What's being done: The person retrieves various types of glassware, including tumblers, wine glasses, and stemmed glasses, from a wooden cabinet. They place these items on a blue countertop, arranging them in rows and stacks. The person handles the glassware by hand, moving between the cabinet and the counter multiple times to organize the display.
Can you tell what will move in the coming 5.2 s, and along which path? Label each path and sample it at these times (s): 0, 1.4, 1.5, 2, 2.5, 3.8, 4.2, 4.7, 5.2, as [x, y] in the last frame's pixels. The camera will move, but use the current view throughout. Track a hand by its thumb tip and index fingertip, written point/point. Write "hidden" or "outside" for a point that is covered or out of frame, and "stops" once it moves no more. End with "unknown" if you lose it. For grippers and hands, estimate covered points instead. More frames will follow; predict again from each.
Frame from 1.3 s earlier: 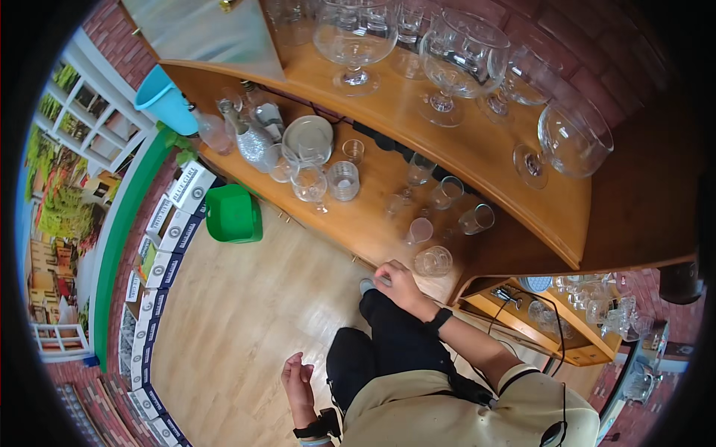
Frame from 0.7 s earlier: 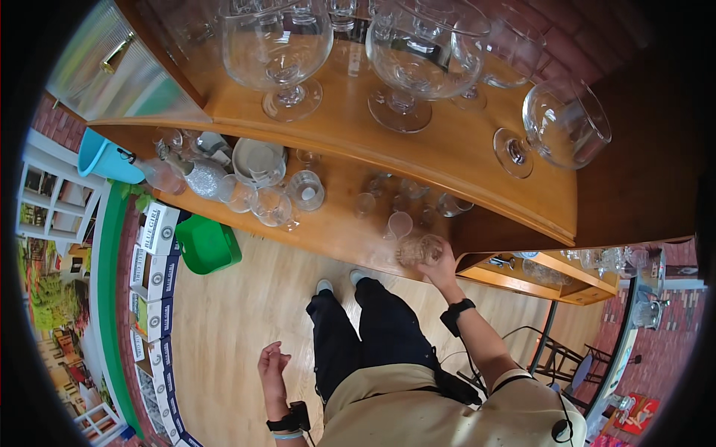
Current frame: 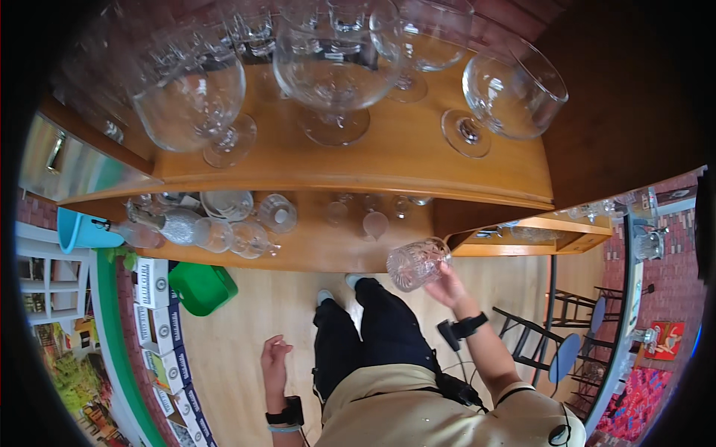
patterned glass tumbler: [418, 264] [412, 238] [412, 238] [412, 238] [412, 238] [412, 238] hidden hidden hidden
textured glass tumbler: [277, 212] [291, 208] [290, 206] [296, 216] [314, 250] [523, 380] [537, 435] outside [568, 440]
round glass coaster base: [280, 217] [291, 214] [290, 212] [296, 222] [314, 252] [325, 303] [502, 365] [549, 393] [595, 401]
left hand: [282, 345]/[282, 338] [269, 366]/[264, 360] [269, 374]/[268, 369] [291, 362]/[292, 353] [313, 306]/[311, 297] [338, 313]/[324, 289] [489, 371]/[502, 349] [536, 397]/[545, 384] [584, 406]/[591, 393]
right hand: [442, 262]/[418, 249] [301, 227]/[309, 192] [293, 226]/[299, 189] [298, 236]/[302, 196] [318, 266]/[326, 230] [536, 385]/[524, 363] [536, 444]/[539, 426] [555, 443]/outside [571, 435]/[567, 445]

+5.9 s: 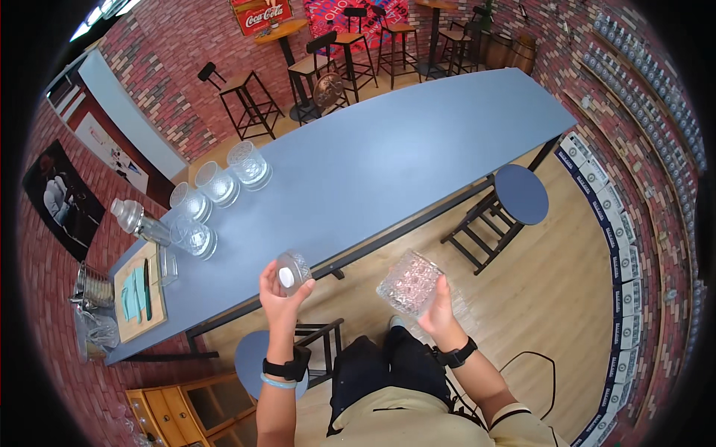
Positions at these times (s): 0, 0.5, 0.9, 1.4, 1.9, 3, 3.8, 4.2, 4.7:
textured glass tumbler: [409, 283] [367, 223] [312, 190] [250, 197] [244, 215] [242, 229] stops
round glass coaster base: [291, 274] [253, 239] [247, 231] [235, 229] stops
left hand: [310, 282]/[278, 261] [275, 252]/[241, 227] [273, 243]/[238, 222] [278, 250]/[249, 234] [284, 251]/[258, 237] [291, 254]/[268, 247] [290, 251]/[263, 243] [264, 258]/[243, 254] [216, 258]/[177, 265]
right hand: [446, 275]/[409, 258] [378, 214]/[367, 192] [300, 185]/[305, 157] [237, 209]/[240, 175] [235, 229]/[232, 195] [240, 245]/[229, 201] [240, 245]/[224, 204] [267, 215]/[261, 185] [259, 178]/[262, 141]

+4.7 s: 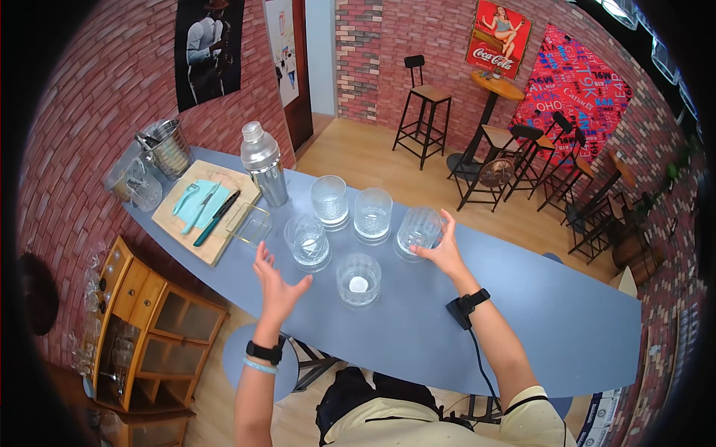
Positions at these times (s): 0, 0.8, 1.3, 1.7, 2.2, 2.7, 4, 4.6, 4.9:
textured glass tumbler: [358, 279] [358, 279] [358, 279] [361, 278] [325, 250] [296, 240] stops
round glass coaster base: [358, 287] [358, 287] [358, 287] [357, 286] [324, 259] [298, 249] stops
cut-glass tumbler with base: [307, 241] [306, 241] [278, 271] [268, 275] [266, 277] [261, 285] [320, 310] [344, 316] [376, 319]
grid-patterned tumbler with base: [418, 234] [425, 269] [421, 276] [421, 276] [421, 276] [421, 276] [347, 256] stops
left hand: [312, 279]/[267, 247] [322, 263]/[296, 232] [297, 290]/[272, 260] [285, 297]/[260, 266] [283, 299]/[259, 268] [281, 305]/[257, 275] [335, 332]/[311, 296] [357, 340]/[334, 297] [384, 345]/[361, 299]
right hand: [411, 249]/[438, 212] [419, 293]/[428, 251] [429, 310]/[462, 254] [356, 304]/[388, 257] [314, 271]/[341, 229] [302, 286]/[317, 235] [337, 275]/[355, 226] [340, 260]/[362, 227] [354, 247]/[360, 228]

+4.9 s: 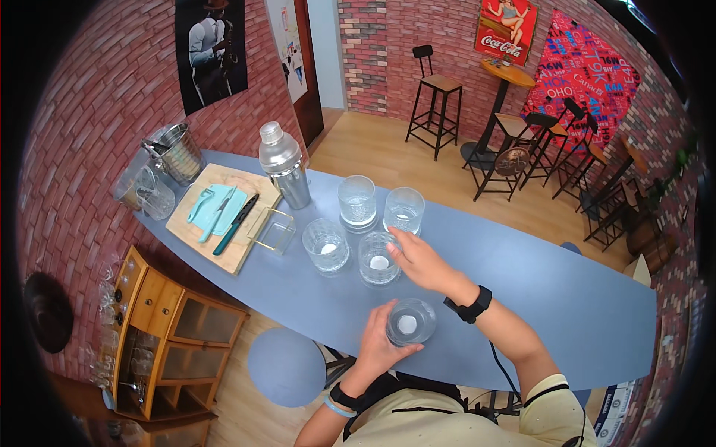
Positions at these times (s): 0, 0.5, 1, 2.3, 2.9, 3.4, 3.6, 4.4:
cut-glass tumbler with base: [411, 322] [412, 322] [412, 322] [411, 324] [434, 321] [409, 326] [397, 328] [455, 250]
left hand: [419, 347]/[395, 302] [333, 309]/[310, 276] [337, 277]/[317, 247] [418, 349]/[384, 309] [427, 349]/[407, 315] [407, 351]/[383, 319] [398, 352]/[373, 319] [407, 346]/[395, 317]
right hand: [387, 250]/[391, 229] [437, 226]/[442, 217] [393, 282]/[384, 231] [448, 354]/[437, 304] [433, 351]/[434, 300] [405, 355]/[415, 303] [394, 354]/[404, 306] [447, 271]/[457, 237]

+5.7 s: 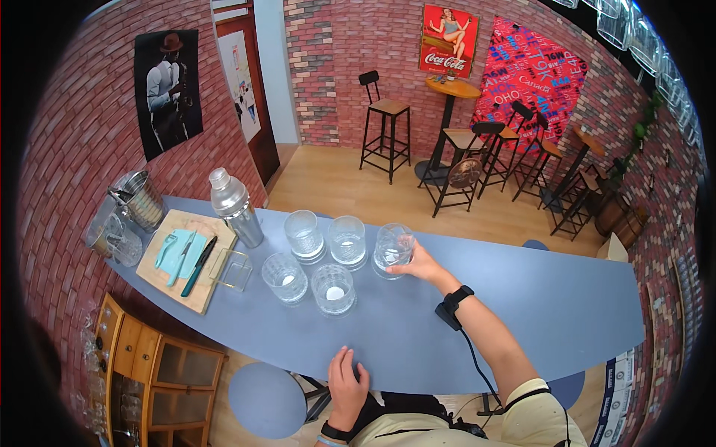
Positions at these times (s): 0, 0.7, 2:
left hand: [358, 366]/[350, 353] [359, 367]/[353, 355] [345, 388]/[334, 379]
right hand: [387, 271]/[397, 238] [388, 276]/[395, 239] [431, 381]/[419, 359]

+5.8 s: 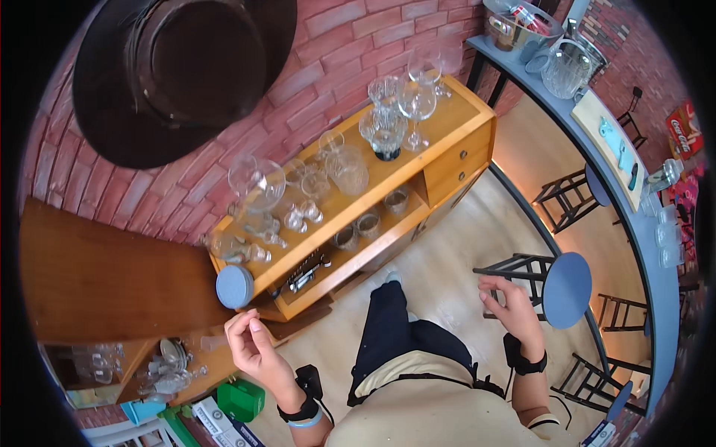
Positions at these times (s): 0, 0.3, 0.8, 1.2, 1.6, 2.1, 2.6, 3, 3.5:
pink wine glass: [445, 63] [445, 63] [445, 63] [445, 63] [445, 63] [445, 63] [444, 62] [445, 67] [489, 34]
left hand: [253, 320]/[254, 315] [254, 262]/[256, 260] [367, 196]/[337, 177] [369, 182]/[344, 164] [441, 179]/[444, 169] [437, 154]/[430, 143] [420, 160]/[411, 152] [425, 165]/[420, 160] [470, 150]/[466, 148]
right hand: [484, 296]/[485, 281] [480, 247]/[480, 235] [450, 220]/[448, 211] [473, 204]/[469, 199] [456, 177]/[451, 177] [466, 139]/[463, 141] [444, 92]/[441, 80] [442, 95]/[437, 89] [477, 78]/[475, 86]

